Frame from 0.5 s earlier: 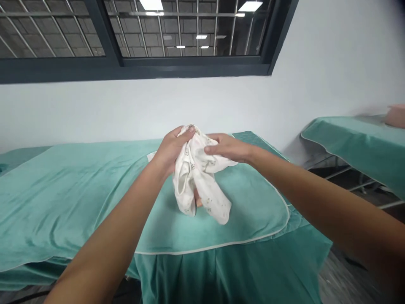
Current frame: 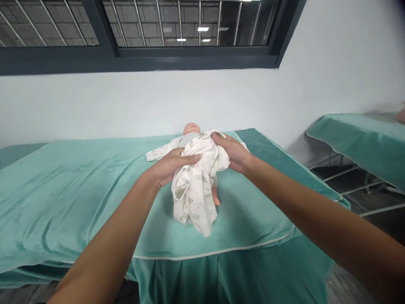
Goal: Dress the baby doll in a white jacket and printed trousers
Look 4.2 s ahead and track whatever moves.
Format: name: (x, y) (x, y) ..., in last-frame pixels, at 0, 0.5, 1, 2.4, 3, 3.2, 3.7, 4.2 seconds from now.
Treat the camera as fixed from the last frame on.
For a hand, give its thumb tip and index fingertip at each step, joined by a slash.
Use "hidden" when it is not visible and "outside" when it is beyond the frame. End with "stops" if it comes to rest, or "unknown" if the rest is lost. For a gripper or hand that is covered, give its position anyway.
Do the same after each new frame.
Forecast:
white printed baby trousers: (198, 179) (192, 180) (197, 176) (201, 177) (200, 191) (203, 201) (207, 209) (207, 202)
left hand: (202, 158)/(207, 156) (200, 144)/(202, 144) (194, 145)/(199, 141) (200, 136)/(216, 146) (213, 174)/(213, 172) (215, 184)/(216, 187) (218, 194)/(218, 197) (221, 188)/(222, 184)
right hand: (209, 136)/(203, 139) (197, 162)/(192, 161) (204, 153)/(197, 159) (215, 142)/(200, 159) (215, 181)/(207, 176) (215, 196)/(209, 190) (218, 201)/(214, 197) (224, 183)/(226, 185)

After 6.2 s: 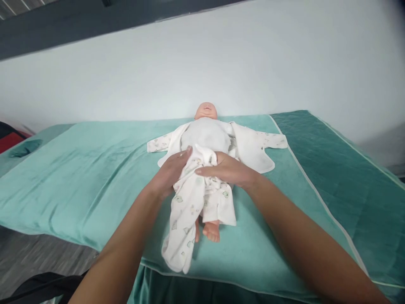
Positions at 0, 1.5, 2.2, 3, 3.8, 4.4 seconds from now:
white printed baby trousers: (197, 198) (197, 194) (202, 213) (199, 233) (194, 212) (198, 195)
right hand: (195, 172)/(188, 166) (195, 188)/(185, 172) (194, 196)/(191, 187) (198, 210)/(208, 204) (193, 198)/(189, 194) (192, 176)/(192, 176)

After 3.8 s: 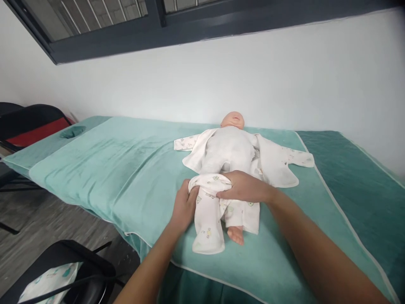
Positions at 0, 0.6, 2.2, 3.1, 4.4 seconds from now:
white printed baby trousers: (217, 209) (219, 195) (222, 192) stops
white baby jacket: (197, 150) (197, 150) (191, 146) (191, 138) (191, 138)
left hand: (198, 184)/(199, 188) (203, 162)/(204, 159) (178, 144)/(176, 145) (208, 159)/(204, 163) (211, 158)/(212, 159)
right hand: (219, 195)/(214, 191) (219, 175)/(218, 176) (244, 178)/(248, 182) (251, 173)/(254, 178) (236, 170)/(236, 168)

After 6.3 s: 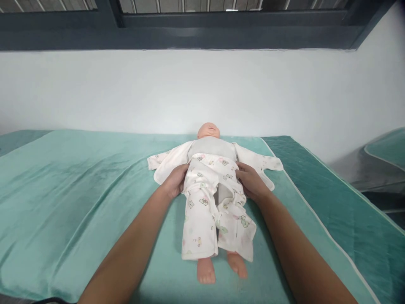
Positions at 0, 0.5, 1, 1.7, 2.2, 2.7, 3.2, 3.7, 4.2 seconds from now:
left hand: (197, 166)/(201, 167) (198, 161)/(205, 160) (193, 162)/(192, 159) (194, 159)/(194, 161) (197, 160)/(197, 161) (194, 146)/(192, 150) (194, 151)/(194, 154) (194, 161)/(193, 161) (202, 163)/(205, 164)
right hand: (231, 175)/(228, 168) (232, 172)/(231, 162) (237, 166)/(238, 164) (233, 170)/(238, 168) (232, 171)/(233, 167) (225, 153)/(230, 155) (226, 152)/(232, 156) (231, 168)/(230, 166) (227, 170)/(224, 165)

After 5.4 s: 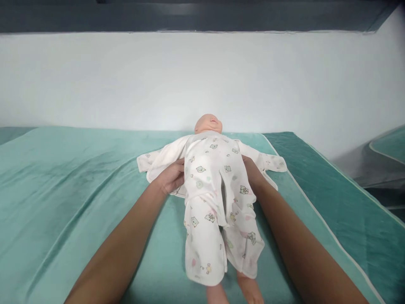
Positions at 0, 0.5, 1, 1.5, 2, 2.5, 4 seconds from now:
white printed baby trousers: (220, 204) (220, 204) (220, 206) (217, 203) (215, 203) stops
left hand: (193, 172)/(199, 159) (200, 166)/(203, 159) (199, 156)/(203, 157) (196, 157)/(199, 152) (184, 154)/(184, 151) (198, 144)/(194, 148) (191, 147)/(198, 144)
right hand: (225, 162)/(222, 160) (226, 162)/(224, 164) (230, 162)/(230, 165) (232, 163)/(229, 163) (236, 152)/(234, 152) (220, 146)/(223, 149) (225, 147)/(218, 143)

